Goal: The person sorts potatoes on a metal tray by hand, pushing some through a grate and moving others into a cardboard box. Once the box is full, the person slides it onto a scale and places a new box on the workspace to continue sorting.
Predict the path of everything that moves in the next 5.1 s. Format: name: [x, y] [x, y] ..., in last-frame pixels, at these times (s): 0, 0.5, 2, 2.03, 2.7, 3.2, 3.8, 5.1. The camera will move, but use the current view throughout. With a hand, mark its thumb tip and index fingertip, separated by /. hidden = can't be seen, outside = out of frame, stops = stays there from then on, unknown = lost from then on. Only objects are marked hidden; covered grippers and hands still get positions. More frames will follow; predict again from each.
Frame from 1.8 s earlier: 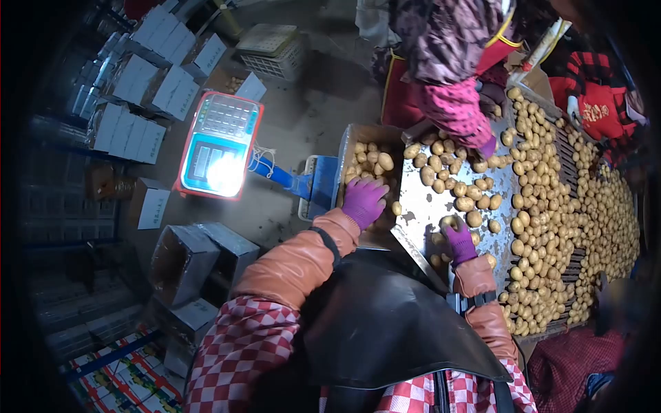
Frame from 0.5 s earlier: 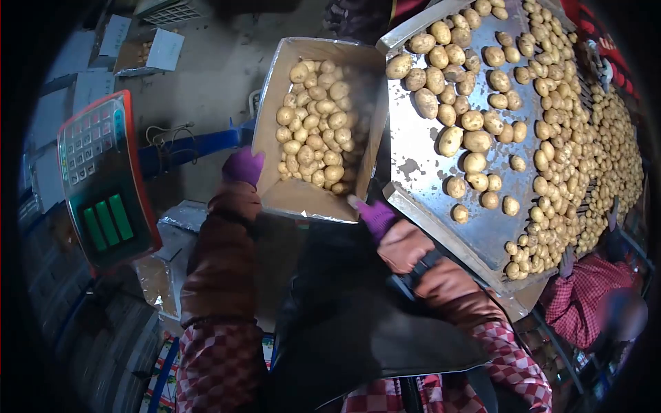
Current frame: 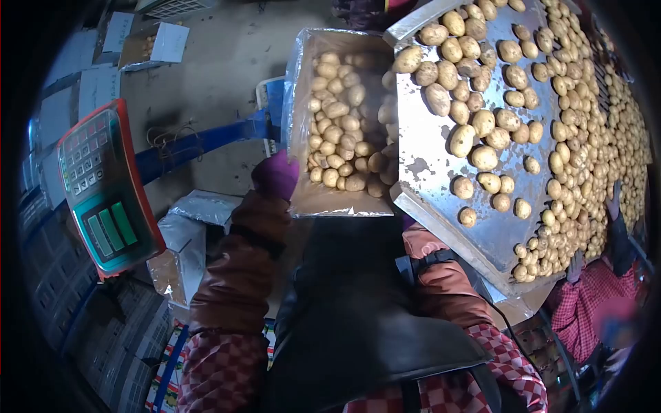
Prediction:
cardboard box of potatoes: [343, 124] [318, 123] hidden hidden [314, 103] stops
left hand: [296, 159]/[285, 157] [259, 152]/[256, 154] [308, 166]/[313, 148] [310, 173]/[315, 156] [327, 175]/[336, 157] [396, 144]/[387, 114] [434, 163]/[437, 127] [439, 193]/[454, 157]

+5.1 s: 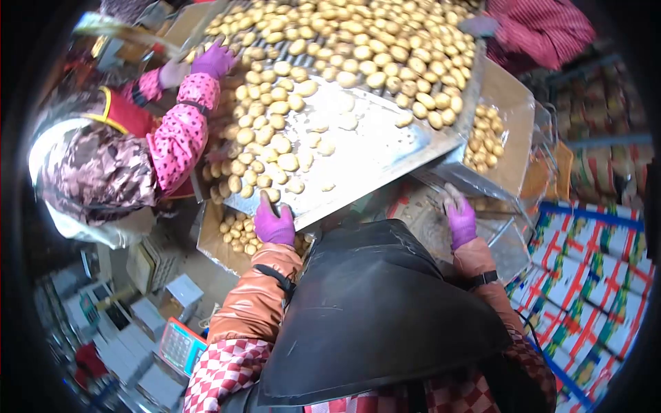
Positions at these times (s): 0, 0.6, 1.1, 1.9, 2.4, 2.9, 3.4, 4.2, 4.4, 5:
small handful of potatoes: hidden hidden hidden [311, 107] [332, 101] [288, 113] hidden hidden hidden hidden
oval yellow potato: hidden hidden hidden hidden hidden hidden hidden hidden [336, 93] [313, 107]
left hand: [286, 206]/[262, 192] [326, 188]/[307, 172] [305, 182]/[296, 177] [279, 113]/[271, 112] [284, 126]/[277, 121] [280, 107]/[286, 101] [234, 230]/[219, 233] [264, 165]/[242, 160] [274, 166]/[248, 162] [271, 171]/[249, 168]
right hand: [444, 201]/[445, 188] [389, 130]/[379, 118] [321, 147]/[314, 146] [307, 92]/[299, 106] [329, 89]/[320, 98] [295, 124]/[279, 97] [300, 158]/[289, 142] [369, 136]/[364, 122] [332, 121]/[326, 107] [310, 117]/[318, 106]

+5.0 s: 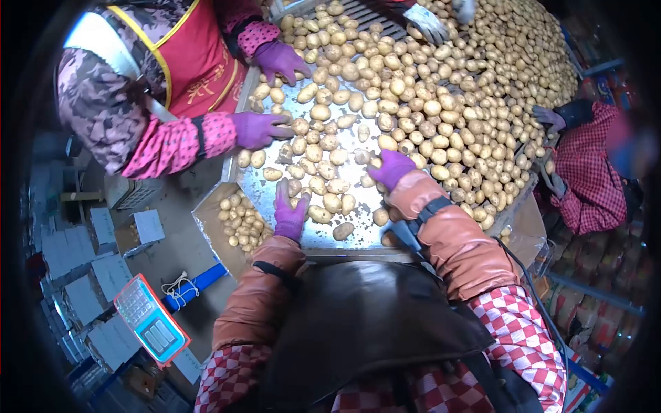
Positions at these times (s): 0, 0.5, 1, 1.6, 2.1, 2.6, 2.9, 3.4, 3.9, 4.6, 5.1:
oval yellow potato: [376, 161] [339, 220] [305, 227] hidden hidden hidden hidden hidden hidden hidden hidden
handful of yellow potatoes: hidden hidden hidden hidden hidden hidden [405, 156] hidden hidden [456, 159] [430, 160]
left hand: [306, 198]/[285, 180] [346, 229]/[334, 202] [317, 237]/[295, 212] [277, 224]/[260, 213] [424, 204]/[425, 186] [388, 146]/[385, 138] [413, 160]/[405, 150] [384, 114]/[373, 95] [435, 122]/[442, 100] [461, 150]/[460, 136] [427, 142]/[435, 135]
right hand: [369, 170]/[381, 161] [343, 215]/[332, 217] [428, 162]/[435, 142] [452, 223]/[452, 209] [464, 231]/[466, 218] [475, 202]/[478, 188] [445, 194]/[452, 171] [463, 158]/[465, 144] [451, 118]/[452, 101] [479, 126]/[485, 112] [479, 116]/[479, 103]

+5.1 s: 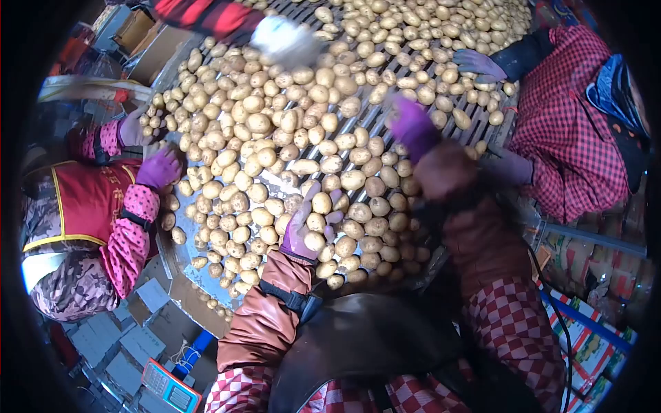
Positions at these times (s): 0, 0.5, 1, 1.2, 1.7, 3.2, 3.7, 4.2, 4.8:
handful of yellow potatoes: [317, 221] [300, 229] [256, 289] [210, 329] hidden hidden hidden hidden hidden
left hand: [305, 201]/[319, 183] [286, 212]/[311, 203] [269, 297]/[252, 268] [215, 332]/[203, 316] [242, 215]/[235, 203] [249, 300]/[232, 282] [328, 301]/[317, 288] [311, 299]/[314, 283] [297, 285]/[294, 279]
right hand: [388, 117]/[385, 97] [398, 119]/[399, 101] [274, 301]/[252, 278] [235, 339]/[208, 316] [388, 226]/[388, 205] [379, 292]/[379, 276] [365, 289]/[368, 273] [343, 302]/[337, 290] [333, 298]/[329, 286]

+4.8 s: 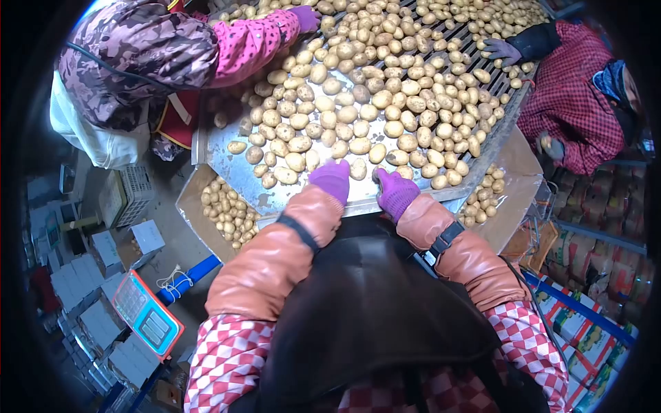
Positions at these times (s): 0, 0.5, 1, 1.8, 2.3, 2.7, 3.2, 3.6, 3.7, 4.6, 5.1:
left hand: [345, 175]/[342, 170] [342, 145]/[338, 132] [346, 140]/[349, 126] [223, 225]/[214, 214] [350, 164]/[357, 155] [425, 157]/[427, 145] [372, 133]/[366, 138] [406, 135]/[408, 139] [405, 136]/[408, 139] [436, 80]/[439, 71] [431, 88]/[417, 81]
right hand: [382, 191]/[379, 178] [383, 185]/[385, 166] [383, 189]/[378, 174] [249, 237]/[240, 219] [410, 202]/[413, 182] [426, 183]/[440, 161] [465, 130]/[474, 114] [467, 117]/[467, 111] [469, 101]/[468, 95] [441, 85]/[441, 78] [439, 90]/[441, 82]

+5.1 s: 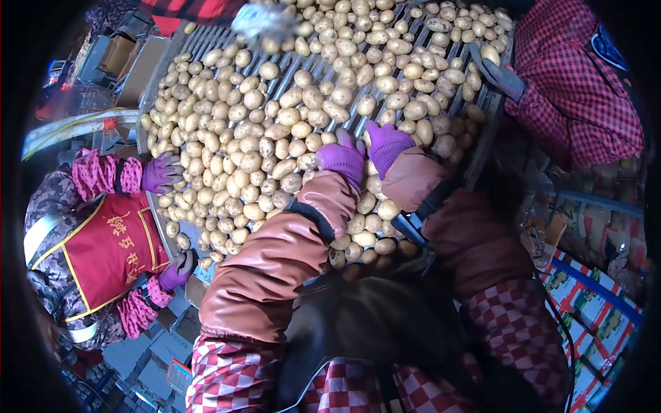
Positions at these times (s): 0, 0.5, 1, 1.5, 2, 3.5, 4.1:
handful of large potatoes: hidden [364, 170] [294, 296] [250, 363] [251, 360] hidden hidden
left hand: [362, 147]/[345, 141] [340, 172]/[339, 143] [282, 298]/[283, 262] [243, 369]/[240, 350] [245, 360]/[239, 345] [265, 324]/[257, 319] [286, 305]/[286, 301]
right hand: [374, 146]/[375, 132] [384, 156]/[370, 147] [306, 303]/[288, 287] [244, 364]/[243, 354] [242, 363]/[245, 357] [262, 309]/[258, 304] [267, 321]/[268, 318]

